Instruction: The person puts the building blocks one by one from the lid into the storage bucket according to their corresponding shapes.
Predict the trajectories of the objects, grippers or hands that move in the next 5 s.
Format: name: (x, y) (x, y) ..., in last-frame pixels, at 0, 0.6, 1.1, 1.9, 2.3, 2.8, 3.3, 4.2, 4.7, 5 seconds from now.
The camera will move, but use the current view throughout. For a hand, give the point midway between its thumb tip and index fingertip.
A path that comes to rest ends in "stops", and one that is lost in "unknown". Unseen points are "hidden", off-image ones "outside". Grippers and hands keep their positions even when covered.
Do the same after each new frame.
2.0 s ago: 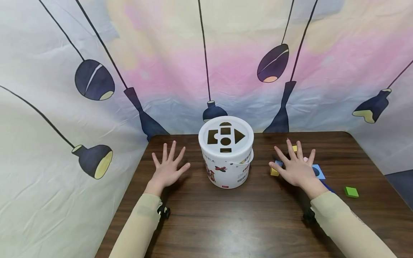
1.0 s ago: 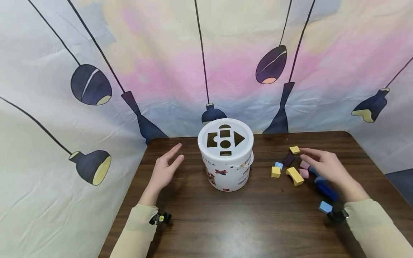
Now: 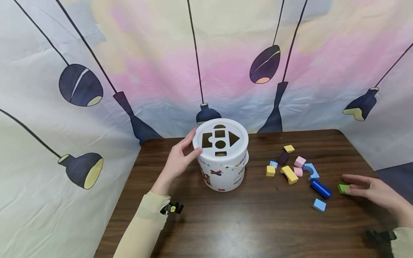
green flat square block: (344, 189) (344, 189) (344, 186) (344, 179) (329, 164) (302, 153) (277, 140) (248, 136) (235, 139) (226, 143)
right hand: (341, 182) (337, 187) (338, 187) (339, 176) (325, 163) (298, 152) (275, 138) (246, 134) (230, 138) (221, 142)

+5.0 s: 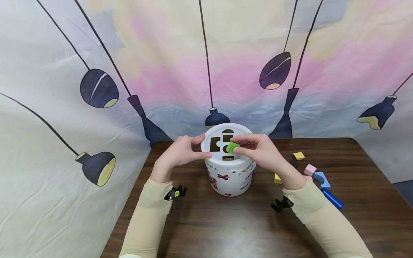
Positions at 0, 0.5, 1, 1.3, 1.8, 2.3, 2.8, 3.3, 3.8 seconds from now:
right hand: (228, 146) (222, 153) (222, 155) (223, 155) (223, 155) (227, 157) (251, 151) (283, 151) (307, 163)

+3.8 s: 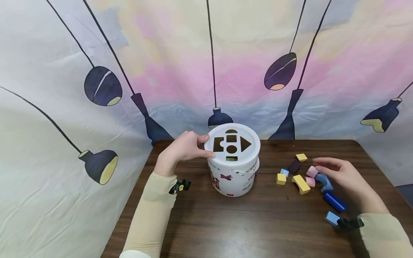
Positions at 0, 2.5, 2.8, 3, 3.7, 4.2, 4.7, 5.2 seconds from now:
dark blue cylinder block: (334, 201) (334, 201) (336, 200) (337, 199) (329, 185) (314, 178) (294, 172) (276, 155)
right hand: (310, 165) (329, 197) unknown

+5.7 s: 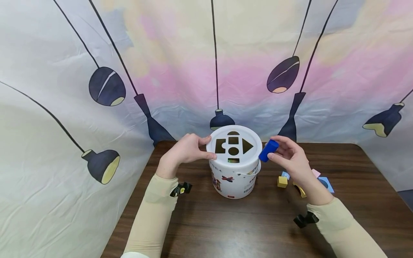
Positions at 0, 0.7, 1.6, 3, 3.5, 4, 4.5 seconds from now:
dark blue cylinder block: (268, 150) (248, 146) (235, 145) hidden hidden hidden hidden
right hand: (265, 147) (244, 143) (228, 142) (228, 144) (228, 145) (233, 141) (260, 134)

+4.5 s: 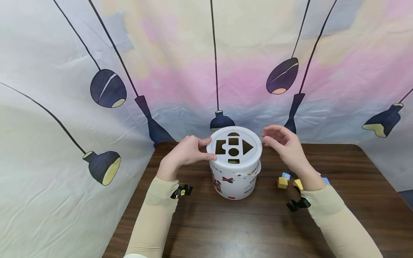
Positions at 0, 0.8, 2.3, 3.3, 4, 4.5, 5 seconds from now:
right hand: (260, 135) (309, 153) (318, 185) (319, 185) (323, 182) (324, 180) (316, 174)

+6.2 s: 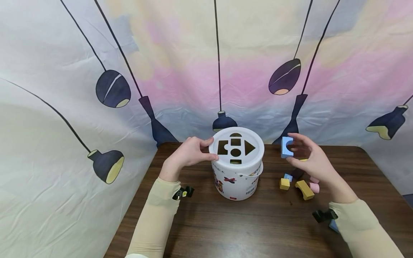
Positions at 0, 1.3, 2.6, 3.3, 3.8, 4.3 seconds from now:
light blue arch block: (286, 148) (240, 143) (223, 141) (222, 144) (222, 145) hidden
right hand: (284, 147) (237, 143) (218, 141) (218, 144) stops

